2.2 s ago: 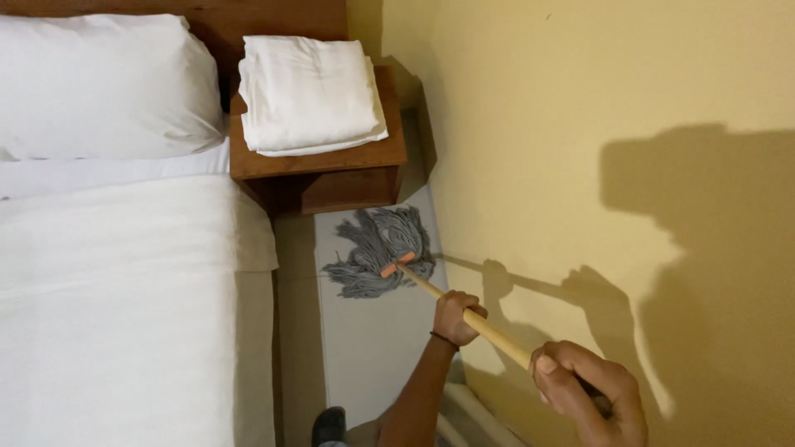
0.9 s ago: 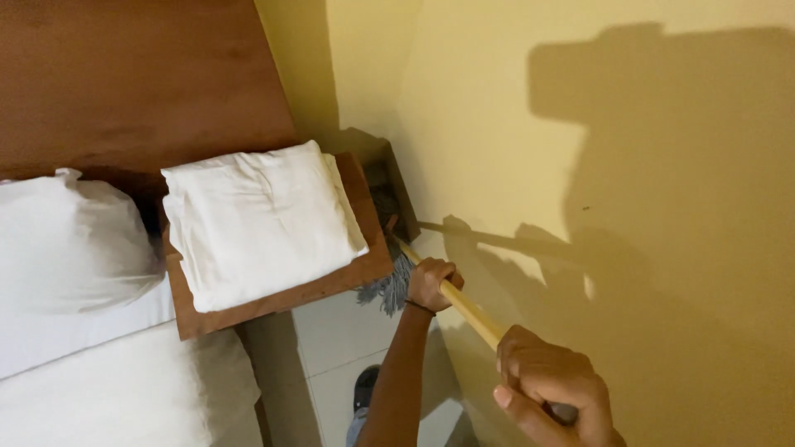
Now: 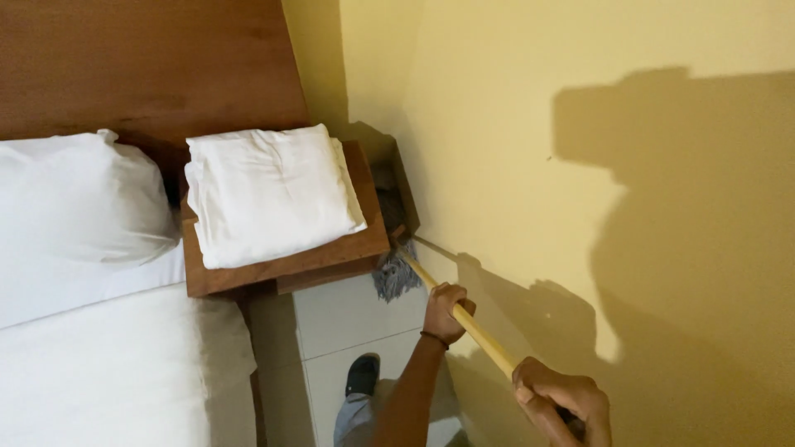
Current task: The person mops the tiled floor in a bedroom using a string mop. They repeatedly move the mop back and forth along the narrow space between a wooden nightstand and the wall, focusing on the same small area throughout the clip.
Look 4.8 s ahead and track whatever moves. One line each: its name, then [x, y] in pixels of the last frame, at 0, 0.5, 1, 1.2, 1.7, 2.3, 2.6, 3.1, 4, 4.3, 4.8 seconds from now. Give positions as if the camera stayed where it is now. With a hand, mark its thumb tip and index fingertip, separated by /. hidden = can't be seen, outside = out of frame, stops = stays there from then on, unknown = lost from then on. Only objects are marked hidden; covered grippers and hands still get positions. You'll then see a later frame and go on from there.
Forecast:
grey string mop with wooden handle: [420, 271] [449, 398] [439, 359] [442, 402] outside outside outside [376, 441] [429, 400] [425, 313] [397, 227]
left hand: [468, 303]/[460, 311] [503, 384]/[495, 396] [482, 373]/[475, 379] [502, 414]/[488, 421] outside outside outside [423, 424]/[415, 433] [452, 412]/[448, 415] [449, 341]/[447, 339] [420, 267]/[415, 260]
right hand: [520, 394]/[529, 416] outside outside outside outside outside outside outside outside outside [385, 336]/[405, 344]

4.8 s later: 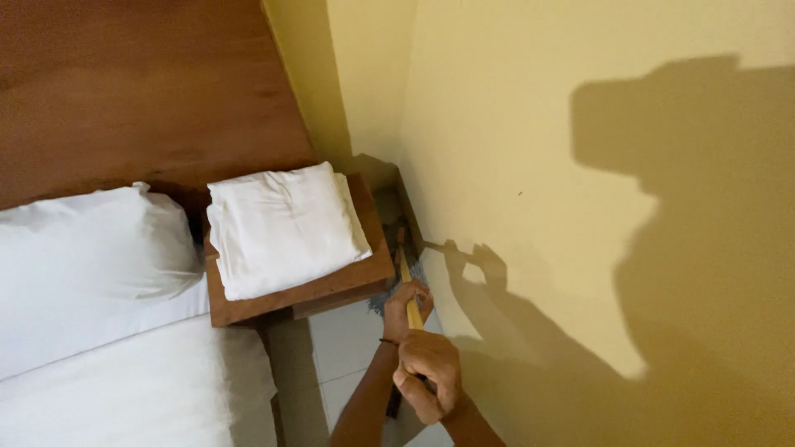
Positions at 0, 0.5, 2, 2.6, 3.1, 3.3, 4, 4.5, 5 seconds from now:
grey string mop with wooden handle: [405, 269] [392, 234] [409, 254] [404, 233] [443, 383] [455, 418] [454, 399] outside outside
left hand: [429, 302]/[424, 296] [416, 291]/[414, 285] [445, 300]/[437, 305] [441, 279]/[435, 277] [505, 401]/[496, 400] [515, 429]/[509, 430] [496, 420]/[488, 417] outside outside
right hand: [397, 381]/[415, 388] [402, 342]/[411, 345] [432, 361]/[450, 365] [441, 320]/[447, 326] outside outside outside outside outside

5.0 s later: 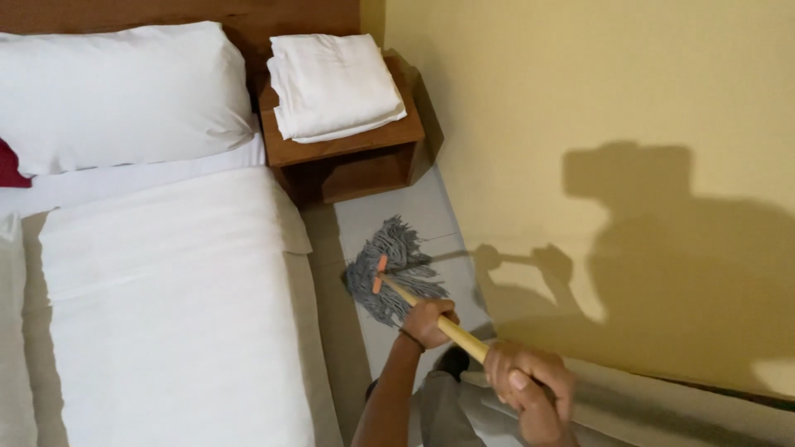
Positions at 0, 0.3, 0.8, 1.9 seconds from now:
grey string mop with wooden handle: [402, 293] [346, 299] [386, 342] [476, 287]
left hand: [455, 326]/[449, 324] [406, 315]/[398, 323] [439, 317]/[439, 330] [534, 315]/[528, 309]
right hand: [513, 375]/[514, 401] [464, 353]/[468, 381] [522, 301]/[537, 314] [643, 278]/[650, 292]

